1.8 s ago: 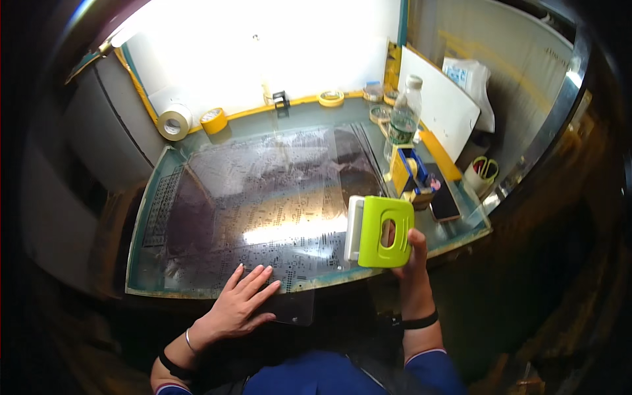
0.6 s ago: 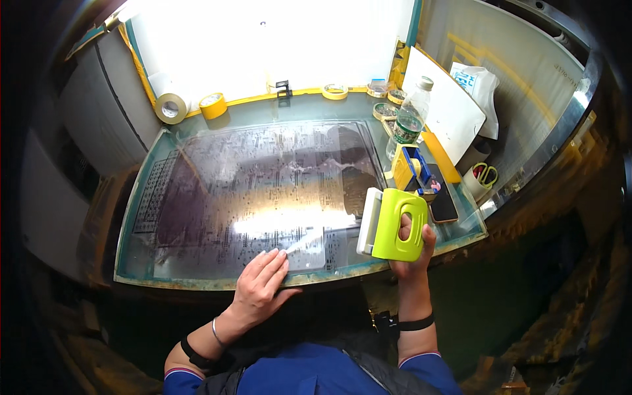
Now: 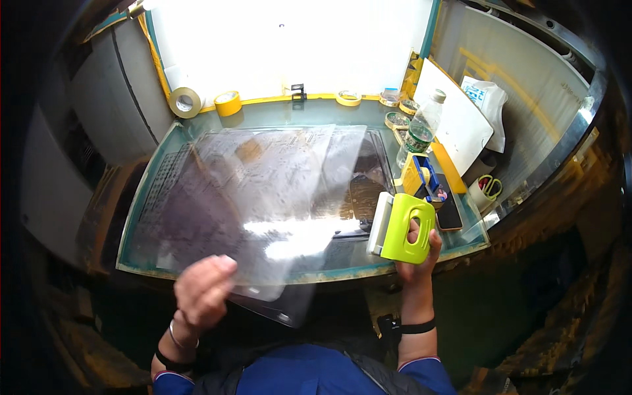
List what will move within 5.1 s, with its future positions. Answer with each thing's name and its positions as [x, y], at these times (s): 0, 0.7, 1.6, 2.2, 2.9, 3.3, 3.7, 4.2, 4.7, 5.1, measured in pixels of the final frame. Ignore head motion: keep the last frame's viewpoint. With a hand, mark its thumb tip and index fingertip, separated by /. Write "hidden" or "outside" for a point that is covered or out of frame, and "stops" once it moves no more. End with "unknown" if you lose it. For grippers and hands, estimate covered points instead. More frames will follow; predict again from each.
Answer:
green and white hole punch: [404, 228] [397, 260] [359, 263] [355, 261] [346, 265] [356, 248] [360, 231] [360, 226] [360, 221] [380, 194]
transparent printed film sheet: [262, 212] [257, 226] [250, 215] [250, 215] [250, 216] [248, 225] [249, 239] [248, 239] [253, 247] [260, 249]
transparent printed film sheet: [237, 202] [234, 219] [232, 214] [232, 213] [233, 215] [229, 222] [230, 235] [228, 235] stops
left hand: [221, 278]/[225, 279] [269, 303]/[281, 315] [283, 279]/[288, 270] [284, 279]/[289, 271] [280, 283]/[285, 276] [275, 298]/[280, 294] [272, 321]/[277, 318] [273, 323]/[278, 320] [268, 333]/[273, 330] [255, 353]/[257, 348]
right hand: [437, 229]/[407, 210] [432, 256]/[397, 244] [388, 264]/[368, 251] [386, 265]/[362, 250] [373, 268]/[360, 256] [384, 248]/[363, 234] [389, 230]/[368, 218] unknown

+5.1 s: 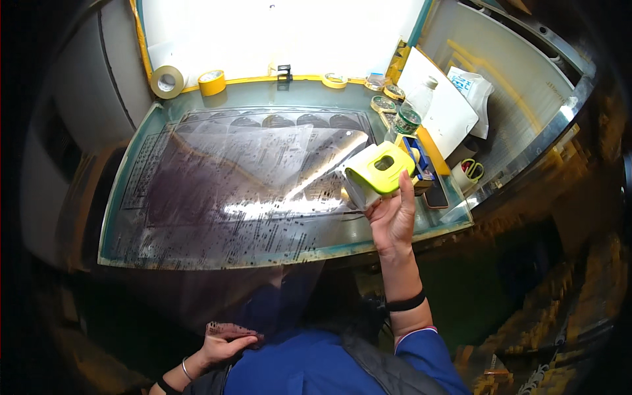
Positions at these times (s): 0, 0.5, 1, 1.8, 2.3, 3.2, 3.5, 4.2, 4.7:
green and white hole punch: [378, 171] [390, 156] [386, 155] [357, 196] [353, 197] [279, 294] [317, 292] [329, 305] [364, 296]
transparent printed film sheet: [252, 229] [248, 232] [248, 231] [241, 225] [240, 226] [214, 206] [202, 206] [206, 203] [211, 196]
transparent printed film sheet: [215, 219] [211, 221] [211, 221] [209, 217] [208, 217] [196, 203] [195, 203] [227, 202] [255, 208]
left hand: [253, 341]/[254, 335] [247, 347]/[246, 341] [245, 347]/[245, 343] [251, 342]/[252, 337] [252, 343]/[254, 338] [264, 291]/[266, 282] [250, 299]/[244, 276] [253, 272]/[274, 275] [248, 274]/[265, 271]
right hand: [411, 173]/[388, 162] [424, 160]/[394, 153] [415, 161]/[393, 153] [388, 201]/[366, 187] [383, 202]/[362, 190] [299, 284]/[270, 264] [355, 285]/[297, 252] [362, 306]/[318, 265] [404, 313]/[353, 237]

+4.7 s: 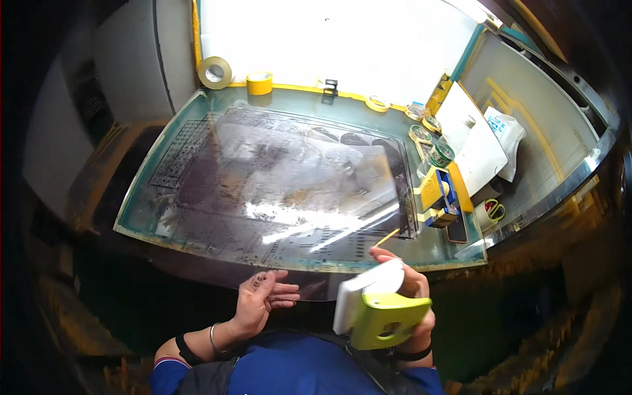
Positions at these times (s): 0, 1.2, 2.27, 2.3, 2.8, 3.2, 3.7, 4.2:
green and white hole punch: [380, 311] [367, 254] [372, 245] [375, 240] [379, 230] [369, 232] [404, 201] [429, 180]
transparent printed film sheet: [247, 193] [257, 194] [251, 205] [252, 205] [253, 207] [254, 208] [251, 217] [256, 220]
transparent printed film sheet: [291, 212] [266, 197] [272, 216] [273, 218] [276, 221] [276, 222] [282, 227] [285, 230]
left hand: [269, 273]/[284, 274] [288, 265]/[292, 255] [285, 295]/[289, 285] [285, 298]/[289, 289] [283, 305]/[289, 296] [281, 308]/[286, 299] [260, 326]/[266, 322] [248, 337]/[254, 334]
right hand: [415, 332]/[379, 256] [396, 257]/[376, 244] [400, 248]/[379, 235] [405, 241]/[382, 229] [410, 233]/[388, 219] [394, 239]/[380, 229] [434, 208]/[416, 192] [460, 189]/[432, 177]

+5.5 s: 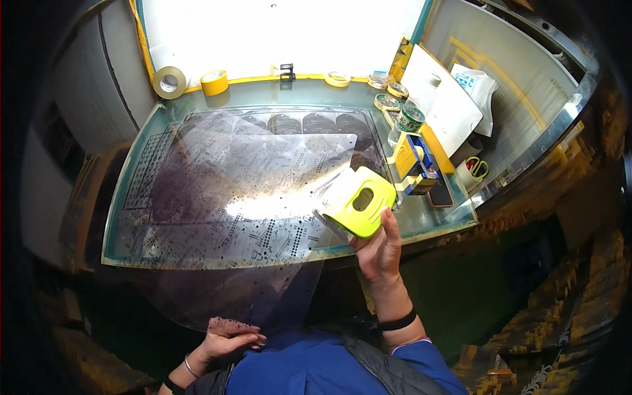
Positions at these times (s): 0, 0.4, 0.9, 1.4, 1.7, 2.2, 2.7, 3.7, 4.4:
green and white hole punch: [357, 202] [354, 203] [382, 205] [302, 286] [337, 288] [350, 271] [346, 273] [382, 311] [382, 282]
transparent printed film sheet: [222, 222] [222, 223] [223, 214] [219, 199] [232, 205] [202, 216] [197, 216] [287, 181] [189, 157]
transparent printed film sheet: [250, 227] [249, 229] [243, 225] [232, 206] [248, 213] [235, 226] [232, 227] [282, 194] [178, 170]
left hand: [253, 337]/[257, 332] [253, 337]/[258, 332] [248, 325]/[254, 318] [270, 293]/[289, 303] [147, 251]/[156, 238] [155, 244]/[150, 249] [142, 245]/[157, 269] [282, 137]/[274, 121] [121, 217]/[127, 225]
right hand: [389, 209]/[366, 197] [383, 208]/[364, 196] [413, 211]/[394, 195] [333, 271]/[295, 265] [359, 261]/[304, 267] [371, 252]/[325, 243] [362, 264]/[324, 249] [394, 348]/[375, 288] [404, 286]/[378, 249]

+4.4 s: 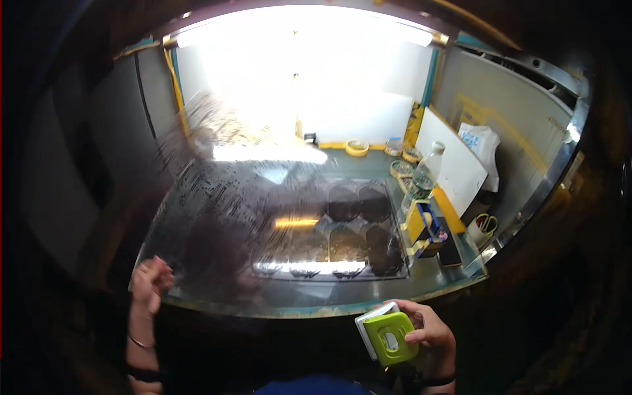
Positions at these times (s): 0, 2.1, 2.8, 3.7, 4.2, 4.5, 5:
green and white hole punch: [388, 336] [348, 297] [344, 300] [349, 274] [344, 277] [354, 258] [381, 224]
transparent printed film sheet: [222, 217] [252, 260] [252, 260] [254, 275] [256, 282] [257, 288] [265, 289]
transparent printed film sheet: [212, 227] [236, 259] [234, 258] [230, 268] [228, 272] [225, 280] [225, 278]
left hand: [157, 257]/[161, 265] [281, 313]/[289, 308] [282, 315]/[289, 311] unknown
right hand: [407, 339]/[387, 307] [375, 295]/[355, 284] [369, 298]/[351, 288] [372, 271]/[358, 261] [367, 277]/[356, 268] [376, 255]/[362, 244] [408, 223]/[387, 217]

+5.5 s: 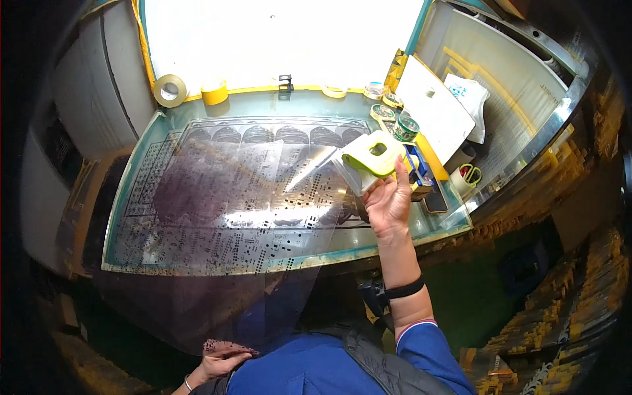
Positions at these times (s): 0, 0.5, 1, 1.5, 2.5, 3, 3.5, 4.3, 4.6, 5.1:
green and white hole punch: [372, 158] [370, 160] [346, 209] [341, 210] [328, 289] [353, 253] [331, 246] [329, 247] [324, 251] [348, 210]
transparent printed film sheet: [245, 242] [245, 243] [239, 240] [239, 239] [203, 214] [213, 213] [212, 212] [215, 211] [216, 212] [216, 218]
transparent printed film sheet: [199, 234] [200, 235] [201, 234] [201, 233] [218, 212] [223, 214] [222, 214] [225, 214] [226, 215] [244, 226]
left hand: [248, 356]/[249, 352] [246, 358]/[247, 351] [250, 347]/[255, 343] [251, 346]/[257, 342] [248, 295]/[246, 285] [259, 272]/[265, 266] [260, 273]/[260, 261] [261, 277]/[260, 265] [261, 277]/[261, 267] [264, 314]/[265, 306]
right hand: [403, 158]/[379, 154] [395, 165]/[383, 158] [376, 212]/[356, 199] [365, 214]/[354, 205] [363, 284]/[312, 248] [382, 251]/[356, 235] [362, 240]/[338, 233] [360, 242]/[338, 232] [357, 246]/[336, 236] [375, 208]/[353, 198]

